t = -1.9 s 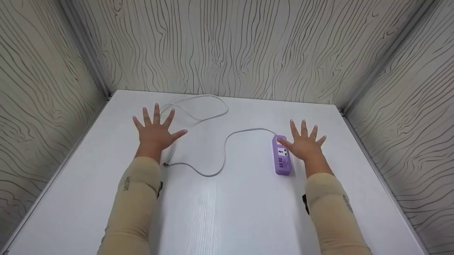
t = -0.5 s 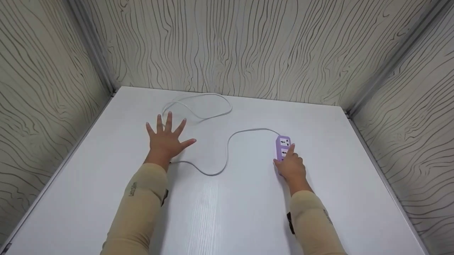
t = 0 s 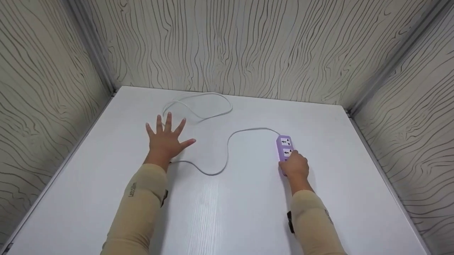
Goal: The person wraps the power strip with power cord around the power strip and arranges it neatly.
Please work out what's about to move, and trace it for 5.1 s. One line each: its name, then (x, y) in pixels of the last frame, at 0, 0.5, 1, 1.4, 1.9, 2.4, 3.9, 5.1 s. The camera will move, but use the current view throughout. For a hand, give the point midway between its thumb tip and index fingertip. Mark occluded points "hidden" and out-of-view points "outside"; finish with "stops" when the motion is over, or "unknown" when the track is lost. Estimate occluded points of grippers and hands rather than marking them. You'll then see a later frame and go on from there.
purple power strip with white cord: (286, 149) (290, 142) (286, 134) (276, 129) (263, 129) (251, 132) (241, 129) (247, 143)
right hand: (294, 163) (301, 156) (297, 147) (288, 143) (274, 142) (263, 144) (254, 141) (261, 149)

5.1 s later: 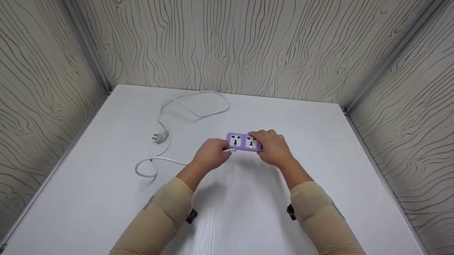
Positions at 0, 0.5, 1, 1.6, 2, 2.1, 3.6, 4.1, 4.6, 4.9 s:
purple power strip with white cord: (244, 142) (244, 158) (242, 157) (241, 138) (241, 130) (240, 130) (254, 127) (253, 135) (251, 138) (253, 140)
left hand: (236, 159) (233, 145) (221, 134) (225, 140) (228, 142) (228, 142) (233, 156) (231, 158) (233, 163) (232, 165)
right hand: (258, 147) (257, 164) (254, 164) (252, 145) (252, 139) (253, 138) (267, 139) (265, 141) (261, 147) (263, 148)

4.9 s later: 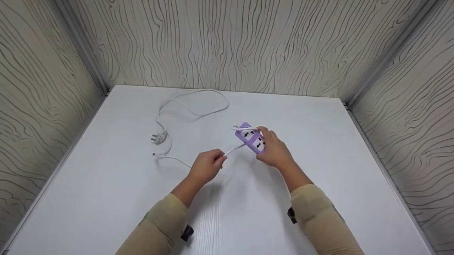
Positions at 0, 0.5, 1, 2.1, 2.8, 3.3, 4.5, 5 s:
purple power strip with white cord: (253, 139) (257, 136) (257, 135) (253, 144) (240, 160) (239, 161) (237, 148) (238, 139)
left hand: (232, 165) (224, 163) (226, 164) (234, 155) (234, 138) (227, 133) (229, 136) (227, 138)
right hand: (263, 147) (264, 143) (265, 141) (261, 149) (248, 163) (245, 165) (245, 154) (245, 146)

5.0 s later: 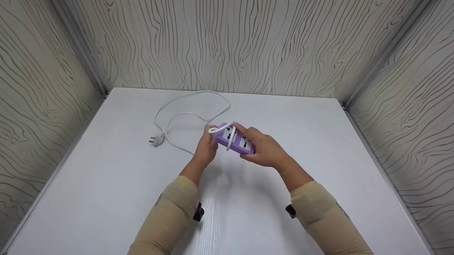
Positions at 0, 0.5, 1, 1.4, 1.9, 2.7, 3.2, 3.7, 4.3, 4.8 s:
purple power strip with white cord: (236, 140) (234, 139) (236, 133) (242, 129) (250, 126) (251, 125) (260, 123) (265, 125) (268, 126) (279, 126)
left hand: (225, 139) (233, 150) (235, 149) (226, 157) (220, 165) (219, 156) (217, 156) (197, 144) (201, 167) (193, 162)
right hand: (242, 146) (241, 145) (244, 139) (250, 135) (258, 132) (259, 131) (270, 131) (274, 132) (278, 133) (289, 134)

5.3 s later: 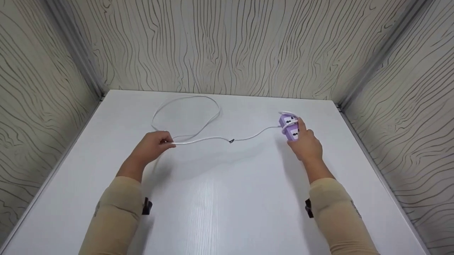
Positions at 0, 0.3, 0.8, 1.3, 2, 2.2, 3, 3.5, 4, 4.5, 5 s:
purple power strip with white cord: (290, 127) (288, 129) (270, 128) (255, 127) (240, 130) (235, 132) (244, 123) (246, 124) (245, 125) (244, 126) (253, 127)
left hand: (180, 152) (177, 144) (165, 147) (206, 149) (236, 131) (238, 128) (247, 143) (240, 144) (238, 142) (238, 149) (236, 158)
right hand: (300, 136) (298, 137) (280, 136) (264, 135) (249, 137) (244, 138) (252, 131) (258, 135) (256, 136) (256, 138) (265, 138)

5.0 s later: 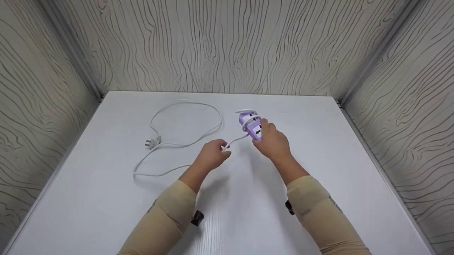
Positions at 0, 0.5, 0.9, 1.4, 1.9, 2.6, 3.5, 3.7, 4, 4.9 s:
purple power strip with white cord: (252, 125) (253, 129) (252, 131) (245, 141) (237, 146) (234, 155) (234, 145) (232, 141) (230, 135) (234, 124)
left hand: (235, 156) (231, 156) (230, 153) (233, 139) (236, 128) (229, 124) (227, 125) (227, 124) (228, 129) (231, 147)
right hand: (264, 136) (265, 139) (265, 142) (256, 150) (249, 154) (244, 160) (242, 152) (241, 150) (242, 143) (245, 131)

